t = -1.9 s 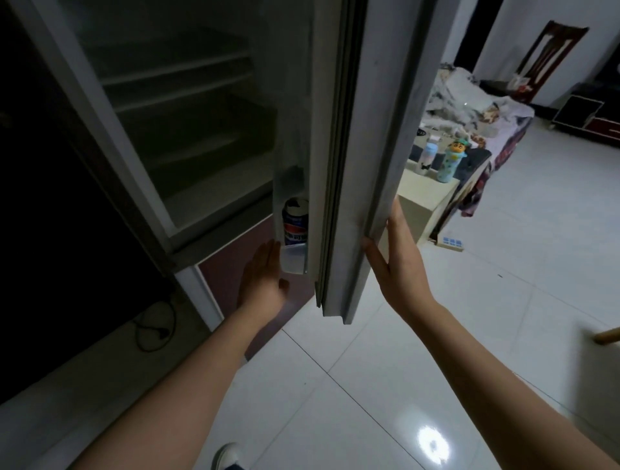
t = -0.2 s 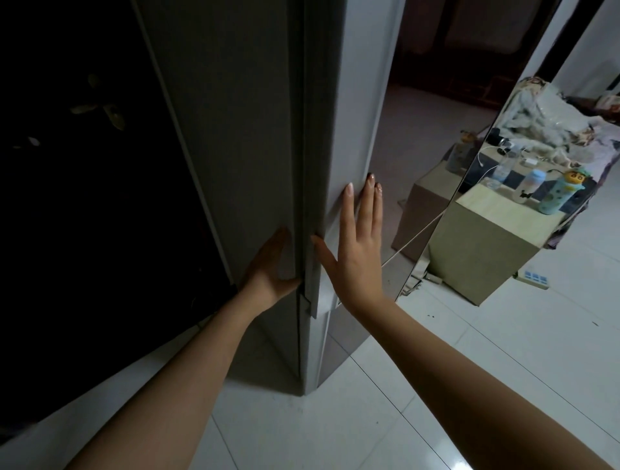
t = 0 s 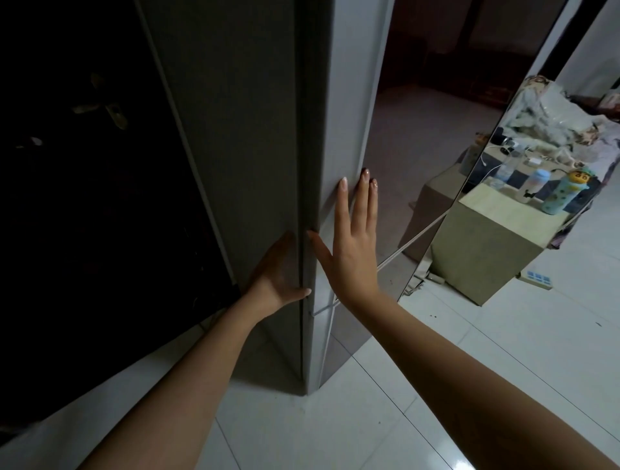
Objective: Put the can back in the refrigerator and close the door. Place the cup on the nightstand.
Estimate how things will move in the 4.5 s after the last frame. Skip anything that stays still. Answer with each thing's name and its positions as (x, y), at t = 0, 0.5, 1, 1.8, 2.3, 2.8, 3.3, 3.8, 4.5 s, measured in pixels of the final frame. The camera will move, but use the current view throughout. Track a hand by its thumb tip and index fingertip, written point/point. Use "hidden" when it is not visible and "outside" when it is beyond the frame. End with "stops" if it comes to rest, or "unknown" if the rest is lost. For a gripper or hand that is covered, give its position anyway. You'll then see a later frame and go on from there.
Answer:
dark red upper refrigerator door: (426, 126) (425, 155) (425, 155) hidden hidden hidden hidden hidden hidden
left hand: (310, 287)/(289, 231) (314, 281)/(297, 241) (388, 357)/(379, 322) outside outside outside unknown
right hand: (311, 223)/(352, 176) (322, 237)/(349, 182) (484, 376)/(496, 331) outside unknown

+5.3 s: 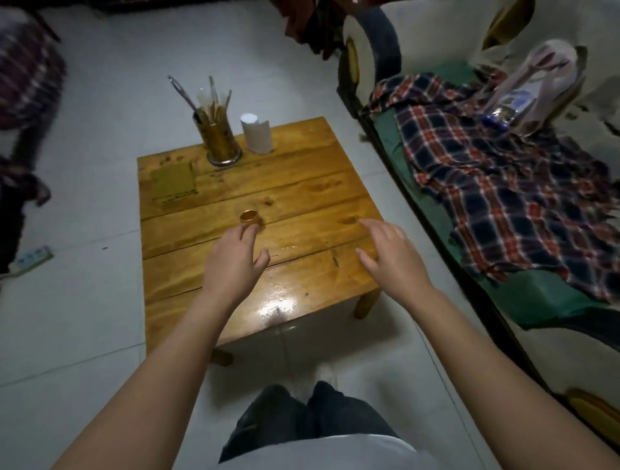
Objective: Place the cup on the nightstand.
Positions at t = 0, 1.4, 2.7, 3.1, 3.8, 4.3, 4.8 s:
small glass cup of tea: (250, 219) (251, 215) (249, 178) (220, 234) outside outside outside
left hand: (267, 246)/(256, 222) (243, 248)/(229, 230) (217, 195)/(237, 198) (186, 260)/(215, 256) outside outside outside
right hand: (356, 246)/(361, 216) (246, 228)/(254, 201) (239, 199)/(244, 155) (216, 263)/(207, 210) outside outside outside

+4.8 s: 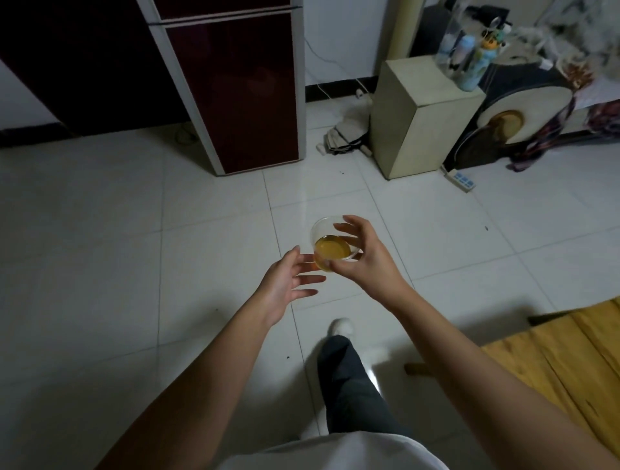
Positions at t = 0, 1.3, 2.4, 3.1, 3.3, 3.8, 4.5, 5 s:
small glass cup of tea: (333, 243) (396, 30) (443, 6) (437, 54) (432, 65) (429, 73) stops
left hand: (297, 247)/(318, 258) (373, 35)/(383, 50) (428, 5)/(433, 15) (423, 50)/(430, 52) (420, 60)/(428, 61) (419, 67)/(426, 67) (434, 30)/(444, 29) (456, 29)/(469, 30)
right hand: (320, 260)/(342, 215) (384, 28)/(403, 13) (435, 2)/outside (429, 51)/(446, 47) (426, 62)/(442, 58) (424, 69)/(439, 67) (453, 53)/(460, 45) (452, 61)/(471, 52)

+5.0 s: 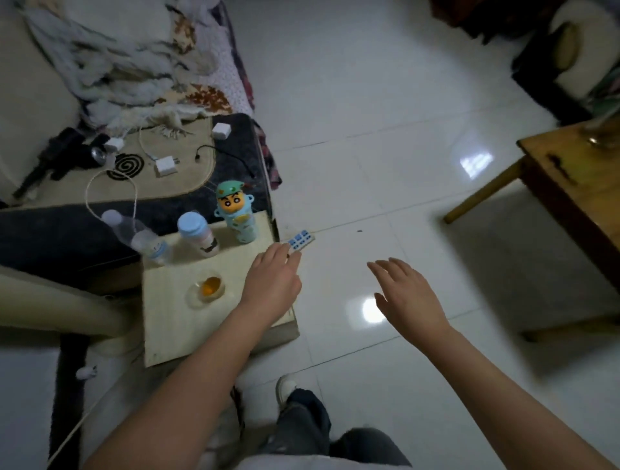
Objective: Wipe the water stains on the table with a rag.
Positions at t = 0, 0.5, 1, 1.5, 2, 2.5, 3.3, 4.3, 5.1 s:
left hand: (292, 278)/(294, 254) (525, 339)/(528, 308) outside outside outside outside outside outside outside
right hand: (385, 304)/(375, 269) outside outside outside outside outside outside outside outside

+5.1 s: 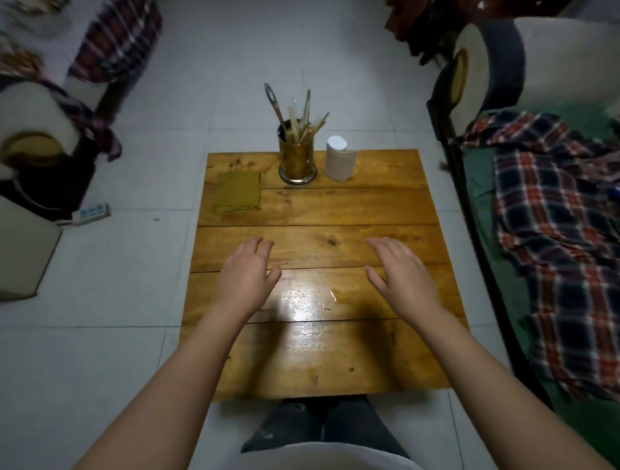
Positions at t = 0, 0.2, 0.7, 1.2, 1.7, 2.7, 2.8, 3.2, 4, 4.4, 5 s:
yellow-green rag: (238, 191) (238, 191) (238, 191) (238, 191) (237, 191) (360, 253) (369, 261) (387, 269) (389, 289) (354, 297) (374, 292)
left hand: (277, 260)/(270, 236) (259, 244)/(247, 224) (236, 228)/(222, 213) (240, 241)/(230, 231) (241, 243)/(232, 236) (310, 306)/(301, 293) (311, 315)/(303, 297) (315, 315)/(305, 301) (315, 316)/(306, 299) (304, 318)/(296, 303) (290, 319)/(281, 305)
right hand: (366, 267)/(367, 237) (340, 239)/(340, 214) (275, 204)/(275, 192) (258, 194)/(263, 190) (250, 190)/(255, 189) (375, 252)/(381, 250) (386, 264)/(392, 261) (405, 277)/(416, 263) (370, 290)/(377, 268) (332, 302)/(335, 277) (360, 289)/(376, 270)

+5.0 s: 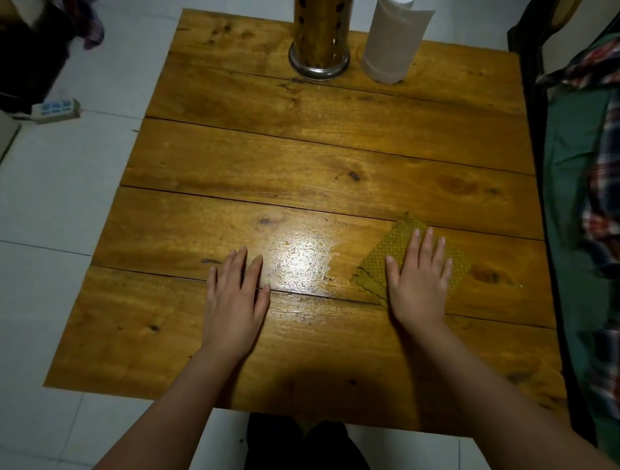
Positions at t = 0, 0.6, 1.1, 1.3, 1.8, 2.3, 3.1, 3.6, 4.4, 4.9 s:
yellow-green rag: (412, 265) (333, 249) (366, 202) (320, 219) (398, 278) (302, 262) (438, 300) (320, 297) (445, 247) (443, 234)
left hand: (266, 284)/(256, 260) (255, 249)/(251, 226) (250, 241)/(249, 219) (246, 238)/(242, 210) (253, 257)/(252, 227) (223, 268)/(222, 238) (257, 276)/(259, 250) (259, 267)/(262, 239) (301, 236)/(303, 212) (358, 212)/(352, 190)
right hand: (389, 255)/(420, 229) (310, 245)/(334, 212) (338, 190)/(361, 165) (283, 210)/(301, 176) (377, 268)/(409, 244) (258, 257)/(270, 219) (405, 274)/(430, 250) (274, 310)/(285, 278) (414, 226)/(435, 204) (460, 208)/(466, 187)

